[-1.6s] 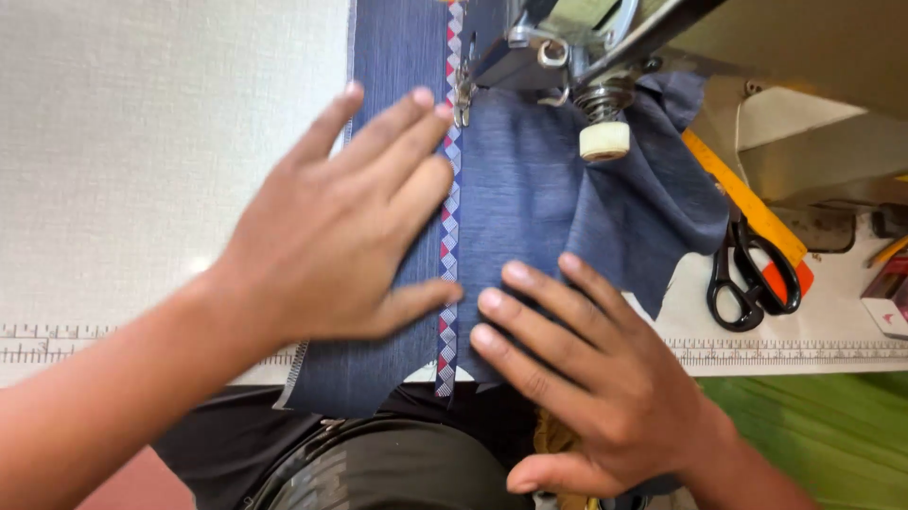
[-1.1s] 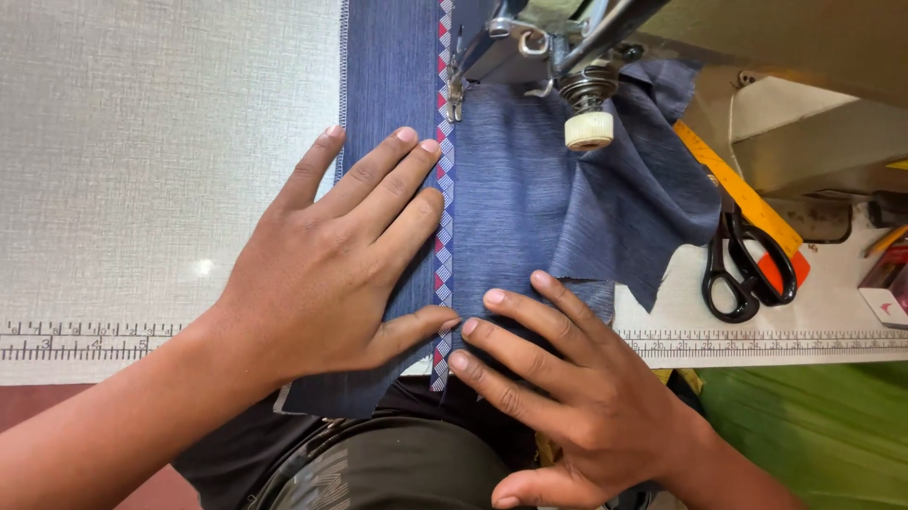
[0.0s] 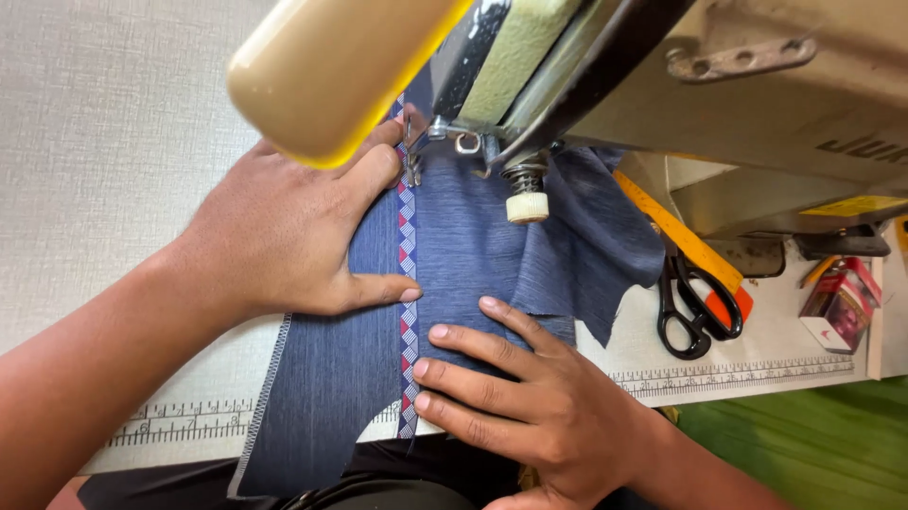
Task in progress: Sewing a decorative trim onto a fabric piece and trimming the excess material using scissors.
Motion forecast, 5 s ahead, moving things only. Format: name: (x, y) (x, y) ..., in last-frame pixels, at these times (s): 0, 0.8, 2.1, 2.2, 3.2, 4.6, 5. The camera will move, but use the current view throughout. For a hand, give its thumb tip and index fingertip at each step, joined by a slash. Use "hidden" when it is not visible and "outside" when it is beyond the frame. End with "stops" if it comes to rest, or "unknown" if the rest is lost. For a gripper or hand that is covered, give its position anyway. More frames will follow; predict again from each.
blue-grey fabric piece with diamond-pattern trim: (451, 234) (430, 201) (441, 214) (443, 210) (423, 178) (421, 186) (357, 17)
left hand: (412, 295)/(388, 168) (408, 217)/(397, 58) (422, 289)/(410, 141) (417, 288)/(408, 144) (405, 224)/(418, 100) (406, 229)/(401, 131) (403, 216)/(401, 114)
right hand: outside/(417, 406) (467, 431)/(413, 312) (426, 475)/(418, 321) (430, 475)/(418, 320) (439, 384)/(416, 253) (442, 377)/(416, 259) (439, 354)/(411, 240)

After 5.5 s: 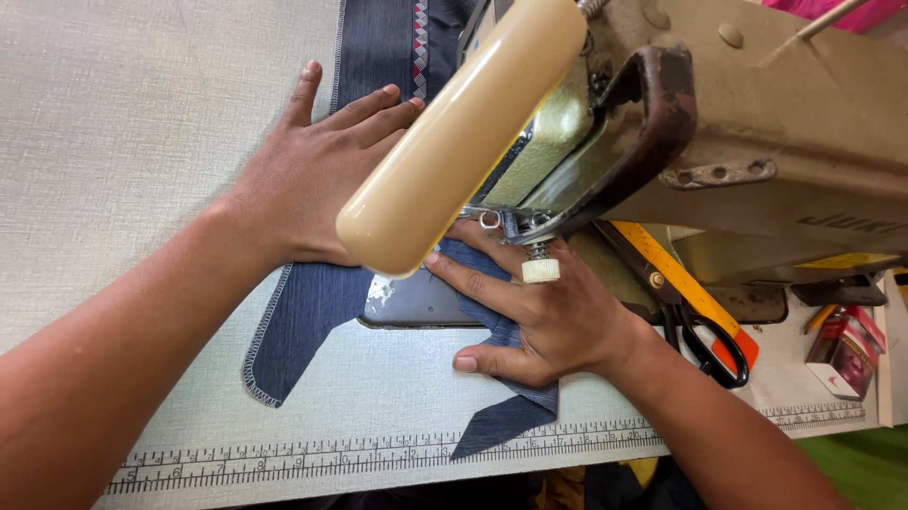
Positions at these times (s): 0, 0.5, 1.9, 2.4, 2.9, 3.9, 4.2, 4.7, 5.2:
blue-grey fabric piece with diamond-pattern trim: (404, 71) (408, 68) (441, 105) (372, 119) (3, 263) outside outside outside (59, 350)
black-handled tailor's scissors: (675, 309) (675, 309) (675, 309) (675, 309) (675, 309) (559, 437) outside (600, 351) (612, 316)
left hand: (418, 262)/(432, 121) (425, 249)/(428, 120) (413, 167)/(434, 104) (351, 156)/(336, 87) (96, 353)/outside (93, 470)/(74, 374) (90, 473)/(70, 378) (144, 389)/(114, 297) (312, 474)/(256, 375)
right hand: (453, 360)/(431, 260) (618, 363)/(649, 286) unknown

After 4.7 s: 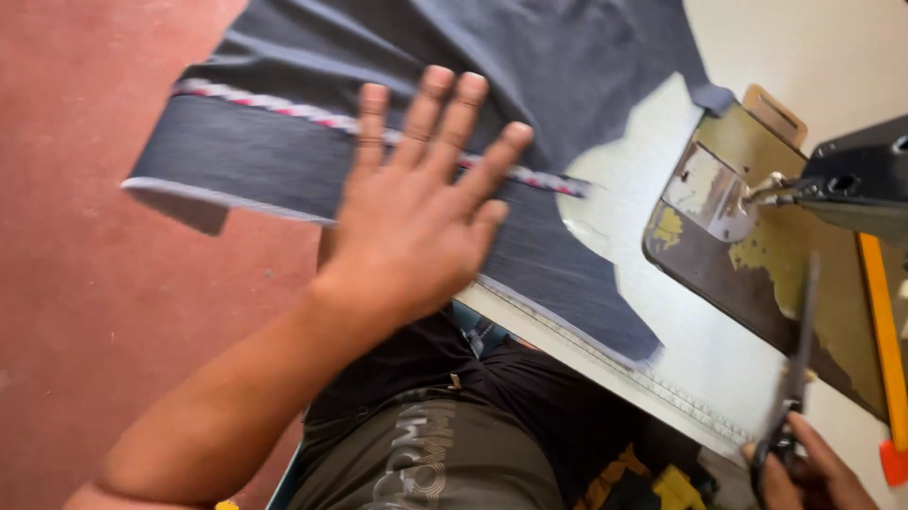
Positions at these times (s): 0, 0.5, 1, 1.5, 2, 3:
blue-grey fabric piece with diamond-pattern trim: (404, 92) (449, 148) (451, 167) (301, 302) (459, 208) (529, 260)
black-handled tailor's scissors: (792, 390) (849, 367) stops
left hand: (510, 211)/(530, 130) (599, 344)/(620, 247) (60, 108)/(67, 154) (103, 40)/(129, 69) (409, 109)/(395, 20) (537, 218)/(530, 89)
right hand: (763, 462)/(784, 419) (634, 402)/(679, 325) (554, 423)/(645, 333) outside/(640, 509) (697, 401)/(737, 380) (564, 442)/(628, 350)

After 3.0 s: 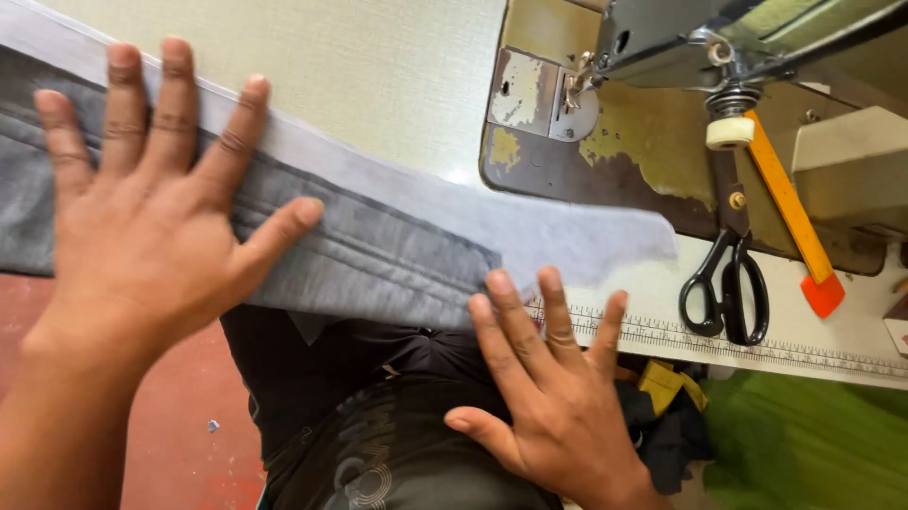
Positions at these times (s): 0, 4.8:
blue-grey fabric piece with diamond-pattern trim: (326, 248) (272, 148)
left hand: (304, 202)/(250, 58) outside
right hand: (447, 413)/(482, 298) (622, 261)/(626, 255)

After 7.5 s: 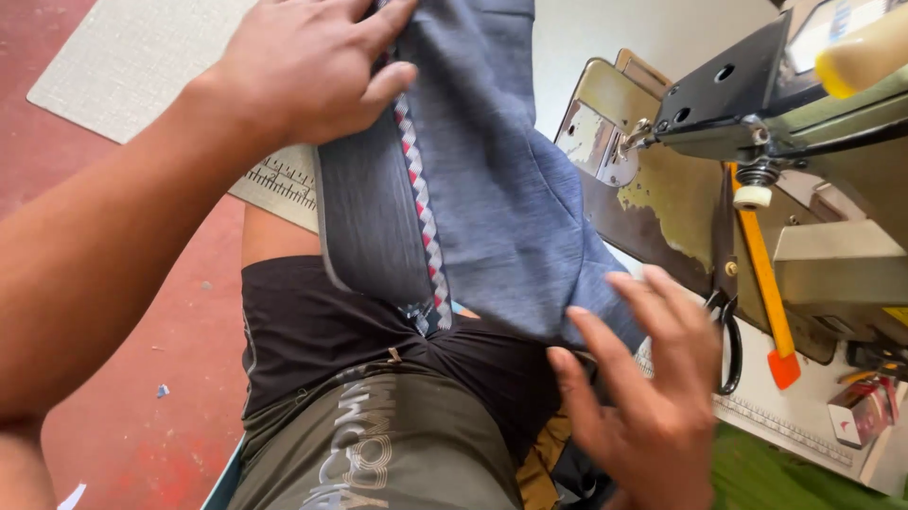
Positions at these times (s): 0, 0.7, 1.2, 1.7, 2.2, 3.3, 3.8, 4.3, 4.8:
blue-grey fabric piece with diamond-pattern trim: (461, 163) (502, 135) (504, 133) (511, 135) (512, 135) (447, 175) (555, 355) (503, 303) (510, 308)
black-handled tailor's scissors: (726, 288) (726, 288) (726, 288) (726, 288) (726, 288) (726, 288) (726, 288) (726, 288) (666, 241)
left hand: (414, 69)/outside (453, 44)/(412, 21) (455, 137)/(451, 36) (458, 139)/(457, 39) (459, 139)/(455, 39) (298, 255)/(398, 220) (410, 401)/(417, 393) (360, 422)/(372, 420) (367, 388)/(382, 398)
right hand: (559, 343)/(574, 313) (471, 337)/(511, 256) (428, 333)/(466, 238) (431, 332)/(481, 233) (440, 331)/(484, 235) (462, 368)/(442, 343) (704, 258)/(707, 286) unknown

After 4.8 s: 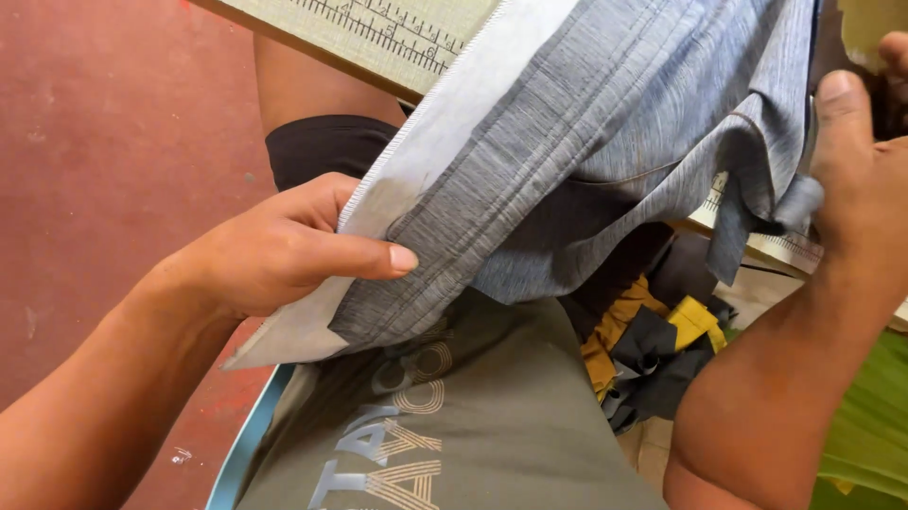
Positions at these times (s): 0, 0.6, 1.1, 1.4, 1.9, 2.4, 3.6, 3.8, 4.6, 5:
blue-grey fabric piece with diamond-pattern trim: (603, 149) (588, 147) (601, 122) (597, 127) (597, 151) (596, 145) (604, 139) stops
black-handled tailor's scissors: (827, 57) hidden hidden hidden (700, 361) (670, 344) (655, 344) (653, 343) (667, 340) (664, 339)
left hand: (409, 263)/(429, 276) (452, 214)/(461, 230) (441, 275)/(467, 227) (431, 290)/(461, 244) (452, 268)/(476, 223) (459, 273)/(489, 233) (498, 308)/(508, 234) (496, 304)/(509, 226) (495, 294)/(500, 205) (496, 293)/(504, 208)

